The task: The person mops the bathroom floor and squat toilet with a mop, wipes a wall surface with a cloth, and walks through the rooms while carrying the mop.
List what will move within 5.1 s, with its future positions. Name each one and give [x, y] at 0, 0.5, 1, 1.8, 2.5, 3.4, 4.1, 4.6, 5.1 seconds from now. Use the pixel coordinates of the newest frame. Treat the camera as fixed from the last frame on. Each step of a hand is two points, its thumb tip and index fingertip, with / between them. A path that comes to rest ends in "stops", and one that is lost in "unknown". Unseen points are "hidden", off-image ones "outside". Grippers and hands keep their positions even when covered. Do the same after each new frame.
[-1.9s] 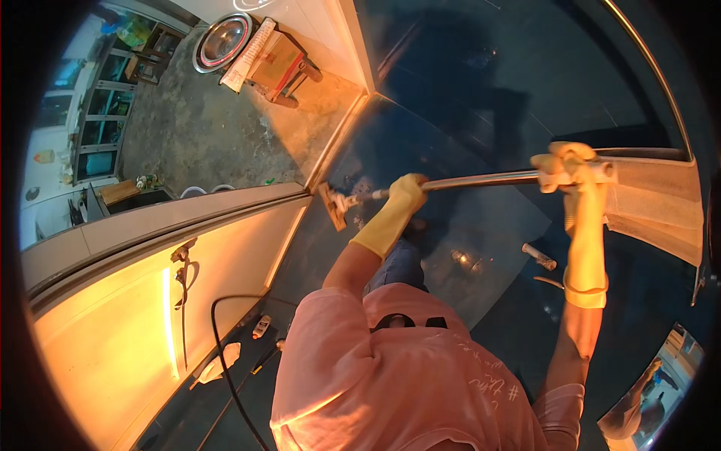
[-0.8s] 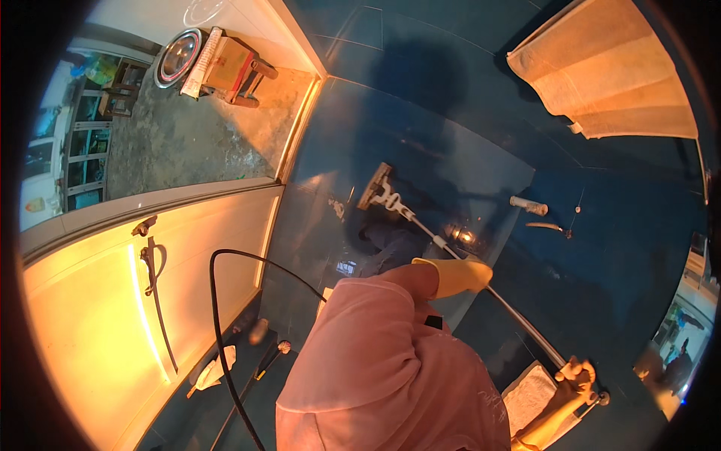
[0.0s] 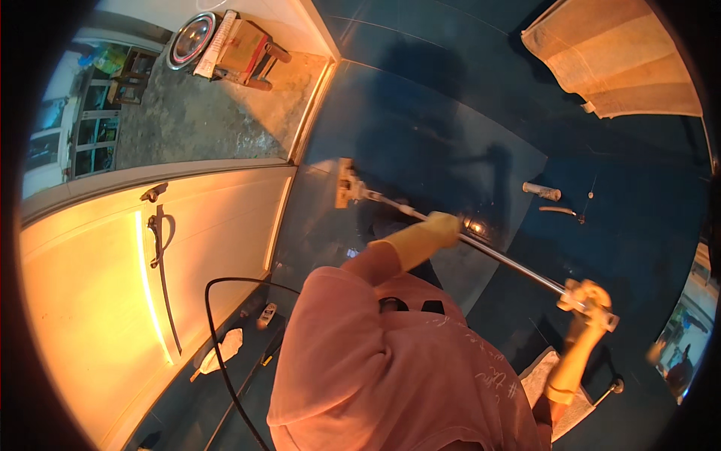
long-handled sponge mop: [451, 232] [525, 262] [452, 193] [412, 345] [453, 319] [380, 360] [295, 319] [319, 353] [327, 386]
left hand: [452, 240]/[455, 238] [528, 281]/[529, 278] [435, 203]/[437, 202] [390, 353]/[390, 351] [433, 296]/[432, 296] [349, 344]/[353, 343] [275, 292]/[277, 292] [310, 322]/[308, 321] [314, 358]/[317, 359]
right hand: [595, 299]/[585, 288] [635, 392]/[638, 370] [551, 333]/[545, 310] outside [413, 434]/[412, 422] outside [187, 401]/[189, 390] outside/[261, 442] outside

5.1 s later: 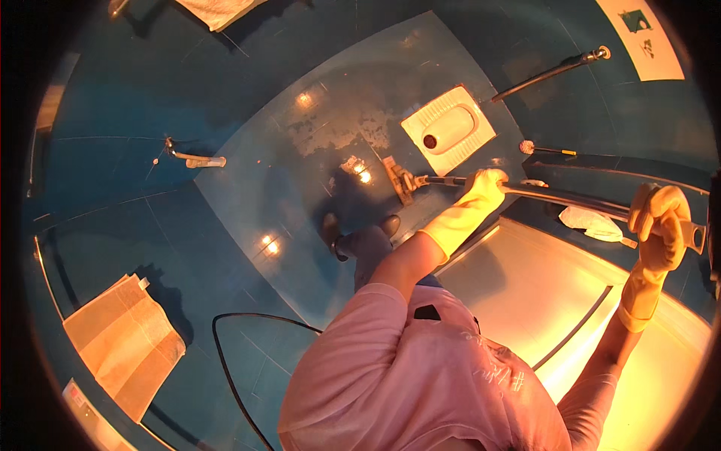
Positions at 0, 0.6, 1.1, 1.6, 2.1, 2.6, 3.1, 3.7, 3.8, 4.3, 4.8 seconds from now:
long-handled sponge mop: [507, 188] [525, 147] [552, 187] [577, 243] [578, 150] [600, 100] [598, 66] [476, 23] [468, 8] [429, 27] [436, 46]
left hand: [504, 187]/[504, 180] [522, 148]/[525, 143] [541, 179]/[547, 179] [552, 249]/[555, 251] [526, 183]/[529, 191] [562, 131]/[568, 133] [572, 90]/[566, 82] [509, 73]/[512, 73] [502, 57]/[501, 58] [452, 43]/[447, 45] [434, 46]/[430, 47]
right hand: [674, 217]/[654, 211] [684, 156]/[659, 137] [673, 294]/[660, 277] [672, 347]/[678, 309] [681, 117]/[668, 115] unknown

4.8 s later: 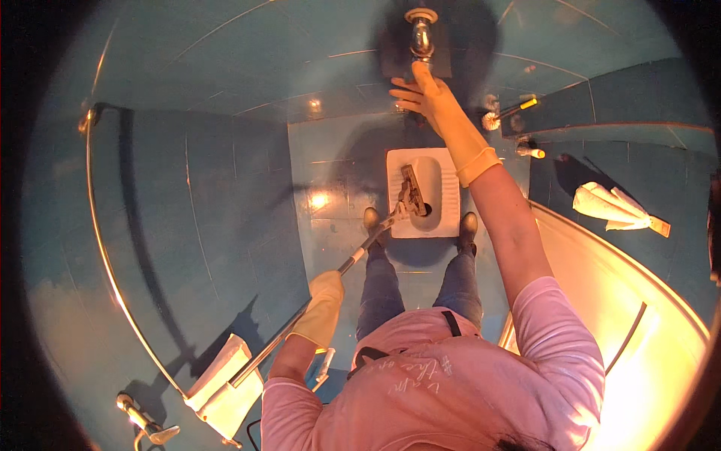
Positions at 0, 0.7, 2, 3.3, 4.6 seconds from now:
long-handled sponge mop: [336, 275] [377, 244] [395, 262] [399, 252] [402, 247]
left hand: [336, 285]/[335, 281] [378, 249]/[373, 246] [398, 272]/[391, 275] [389, 296]/[382, 308] [387, 301]/[383, 303]
right hand: [421, 66]/[407, 75] [485, 242]/[478, 243] [498, 250]/[491, 249] [434, 221]/[436, 223] [430, 214]/[432, 217]

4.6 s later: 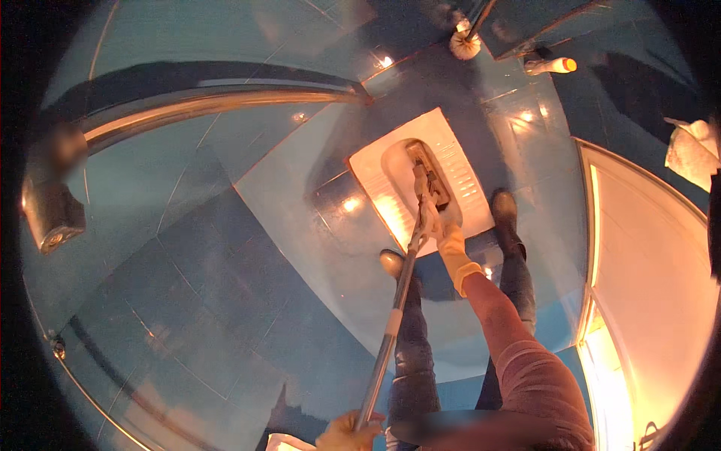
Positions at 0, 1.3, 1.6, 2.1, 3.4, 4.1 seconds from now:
long-handled sponge mop: [393, 318] [378, 378] [385, 387] [391, 397] [391, 382] [392, 379]
left hand: [374, 432]/[374, 425] [394, 415]/[387, 413] [396, 416]/[391, 415] outside outside unknown
right hand: [428, 225]/[435, 224] [93, 242]/[99, 160] [102, 219]/[122, 148] [431, 245]/[435, 229] [410, 327]/[419, 328] [442, 272]/[444, 277]

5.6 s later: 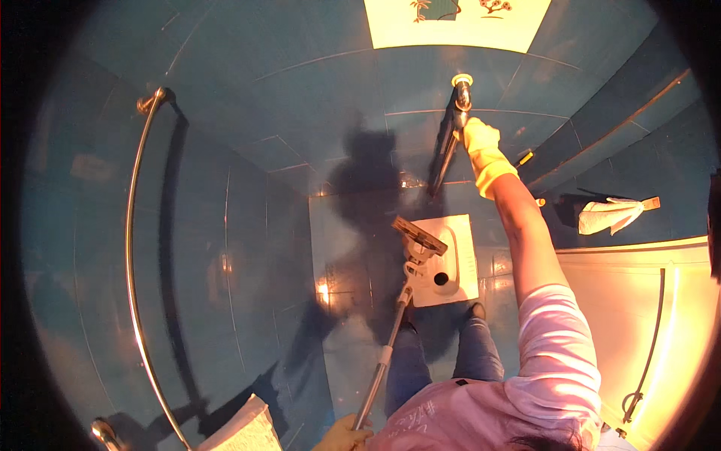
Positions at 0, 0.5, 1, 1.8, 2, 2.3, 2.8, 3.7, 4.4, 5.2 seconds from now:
long-handled sponge mop: hidden [436, 371] [477, 332] [558, 391] [560, 372] [562, 369] [560, 417] [518, 410] [570, 428] [501, 414]
right hand: [453, 133]/[470, 129] [503, 328]/[508, 316] [556, 386]/[558, 379] [545, 437]/[578, 419] [576, 428]/[581, 425] [593, 439]/[590, 435] outside outside unknown

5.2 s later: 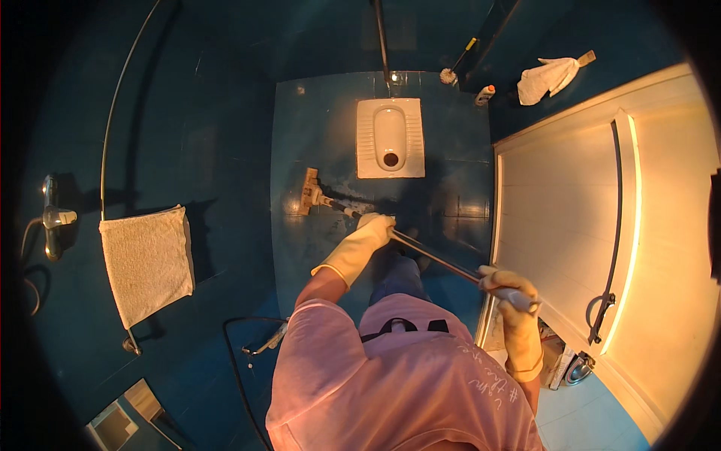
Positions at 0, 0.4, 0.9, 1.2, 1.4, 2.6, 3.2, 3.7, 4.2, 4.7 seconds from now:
long-handled sponge mop: [397, 236] [374, 212] [392, 240] [442, 297] [492, 327] [513, 354] [424, 327] [376, 319] [445, 338] [553, 347]
left hand: [390, 227]/[393, 224] [374, 211]/[378, 207] [398, 234]/[399, 230] [447, 293]/[446, 290] [490, 322]/[491, 320] [506, 338]/[508, 335] [419, 299]/[419, 294] [365, 295]/[366, 286] [437, 317]/[440, 312] [560, 333]/[558, 331]
right hand: [503, 302]/[499, 277] [459, 287]/[457, 266] [483, 319]/[481, 302] [537, 373]/[537, 360] [575, 405]/[578, 398] [563, 449]/[562, 438] [526, 388]/[522, 376] [451, 374]/[444, 373] [542, 386]/[536, 386] [630, 413]/[627, 413]

